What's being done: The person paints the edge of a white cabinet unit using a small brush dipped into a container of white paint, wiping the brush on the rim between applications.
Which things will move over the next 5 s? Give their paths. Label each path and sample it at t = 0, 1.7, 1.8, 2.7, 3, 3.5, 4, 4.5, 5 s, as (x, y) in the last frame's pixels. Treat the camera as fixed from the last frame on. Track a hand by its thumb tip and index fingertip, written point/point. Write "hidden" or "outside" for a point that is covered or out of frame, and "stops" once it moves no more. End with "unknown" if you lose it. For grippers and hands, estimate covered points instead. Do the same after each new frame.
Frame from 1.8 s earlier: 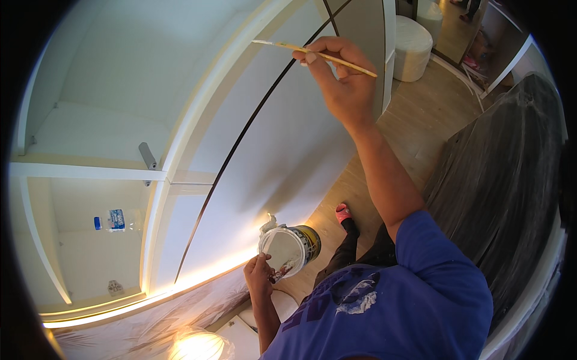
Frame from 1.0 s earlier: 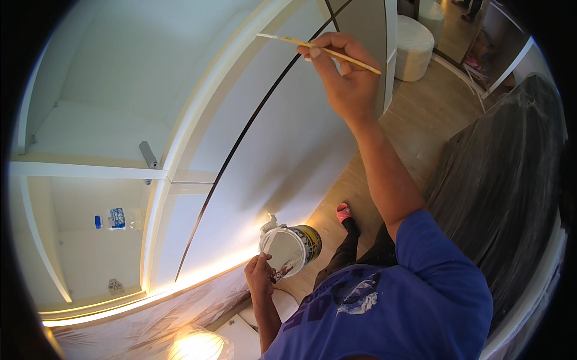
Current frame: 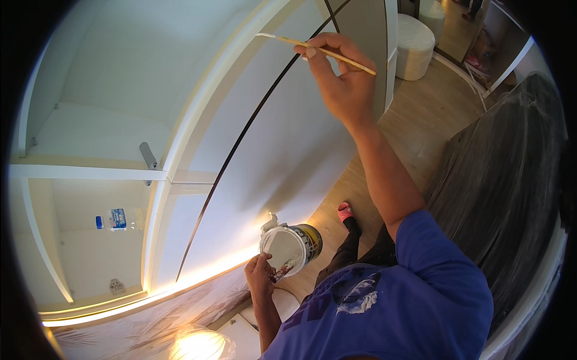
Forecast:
thin wooden paintbrush: (318, 50) (321, 44) (325, 41) (312, 57) (309, 61) (314, 55) (324, 111) (303, 242) (309, 240)
small bucket of white paint: (289, 249) (291, 248) (291, 248) (291, 248) (291, 247) (292, 247) (291, 246) (288, 249) (287, 235)
right hand: (311, 51)/(310, 47) (313, 45)/(313, 41) (315, 43)/(315, 39) (303, 58)/(303, 53) (300, 63)/(299, 57) (306, 56)/(306, 51) (333, 112)/(328, 110) (305, 242)/(302, 240) (298, 228)/(295, 227)

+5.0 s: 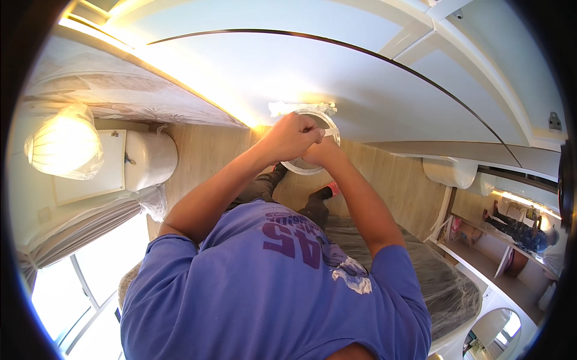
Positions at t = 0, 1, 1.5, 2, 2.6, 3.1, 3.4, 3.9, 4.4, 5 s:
thin wooden paintbrush: (318, 168) (346, 185) (352, 181) (358, 183) (452, 245) (474, 241) (485, 193) (502, 166) (494, 160) (494, 154)
small bucket of white paint: (308, 141) (312, 142) (316, 138) (336, 140) (413, 156) (437, 161) (422, 153) (416, 161) (401, 152) (409, 156)
left hand: (322, 132)/(313, 143) (318, 128)/(309, 137) (321, 125)/(311, 133) (344, 127)/(332, 132) (429, 157)/(407, 149) (449, 162)/(433, 161) (430, 159)/(414, 156) (419, 160)/(403, 156) (404, 160)/(388, 154) (408, 159)/(390, 156)
right hand: (298, 140)/(293, 134) (346, 194)/(347, 186) (348, 184)/(350, 178) (360, 184)/(357, 181) (457, 262)/(458, 254) (481, 259)/(483, 251) (487, 218)/(491, 206) (498, 169)/(503, 166) (493, 159)/(497, 158) (489, 151)/(498, 152)

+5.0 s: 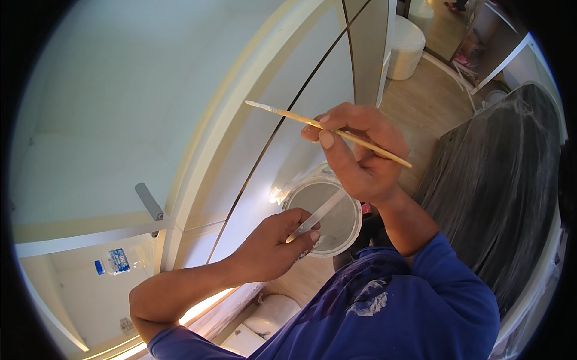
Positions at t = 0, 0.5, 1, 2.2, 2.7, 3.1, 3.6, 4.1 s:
thin wooden paintbrush: (328, 129) (329, 127) (326, 127) (337, 111) (333, 114) (339, 106) (331, 122) (334, 113)
right hand: (324, 134)/(324, 123) (324, 131)/(322, 120) (321, 132)/(319, 120) (331, 114)/(332, 101) (328, 117)/(328, 106) (334, 109)/(337, 98) (325, 125)/(326, 114) (328, 115)/(328, 103)

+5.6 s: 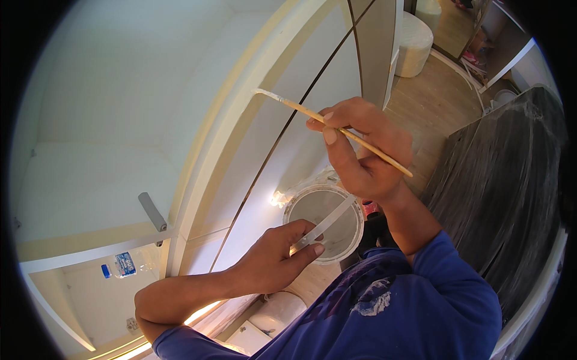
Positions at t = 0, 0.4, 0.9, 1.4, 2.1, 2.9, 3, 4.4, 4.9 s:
thin wooden paintbrush: (334, 125) (335, 125) (333, 131) (337, 123) (345, 115) (345, 114) (344, 113) (332, 128) (346, 106)
right hand: (330, 129)/(328, 118) (330, 129)/(328, 118) (330, 134)/(326, 125) (333, 127)/(330, 115) (345, 118)/(339, 108) (343, 121)/(336, 111) (343, 119)/(336, 109) (334, 128)/(326, 119) (344, 111)/(343, 99)

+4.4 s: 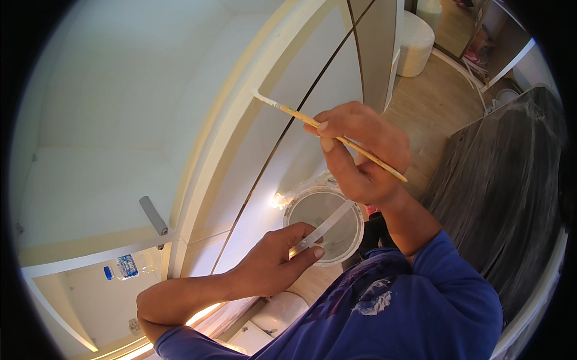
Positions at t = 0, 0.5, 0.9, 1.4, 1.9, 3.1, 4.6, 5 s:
thin wooden paintbrush: (331, 132) (345, 110) (335, 131) (336, 125) (351, 106) (325, 231) (323, 238) (314, 247)
small bucket of white paint: (324, 226) (324, 225) (322, 226) (322, 228) (320, 230) (323, 237) (322, 241) (324, 242)
left hand: (321, 252)/(317, 246) (320, 251)/(317, 245) (323, 248)/(319, 241) (324, 247)/(318, 240) (328, 244)/(320, 236) (311, 209)/(342, 223) (313, 216)/(343, 231) (305, 219)/(336, 234)
right hand: (333, 132)/(324, 125) (343, 115)/(342, 104) (332, 132)/(331, 123) (334, 127)/(333, 121) (348, 109)/(348, 100) (381, 238)/(352, 216) (353, 125)/(351, 116) (387, 198)/(395, 188)

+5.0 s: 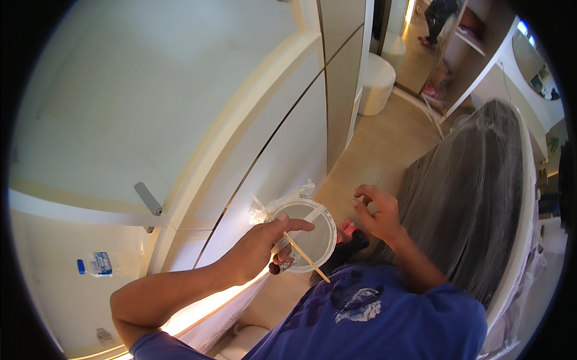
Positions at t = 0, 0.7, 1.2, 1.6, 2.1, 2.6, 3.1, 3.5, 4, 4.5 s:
thin wooden paintbrush: (291, 241) (348, 188) (340, 240) (334, 240) (327, 240) (321, 239) (355, 239) (356, 243) (366, 241) (362, 225)
left hand: (284, 212)/(309, 232) (269, 187)/(304, 218) (271, 179)/(295, 207) (277, 184)/(298, 210) (275, 182)/(297, 213) (270, 175)/(292, 203) (271, 176)/(292, 205) (280, 178)/(298, 207) (285, 170)/(304, 197) (261, 175)/(288, 204)
right hand: (351, 206)/(357, 197) (354, 202)/(346, 195) (351, 247)/(343, 242) (287, 244)/(281, 244) (300, 241)/(274, 240) (325, 242)/(319, 239) (364, 245)/(356, 239) (369, 247)/(355, 246) (376, 244)/(366, 241) (374, 228)/(365, 224)

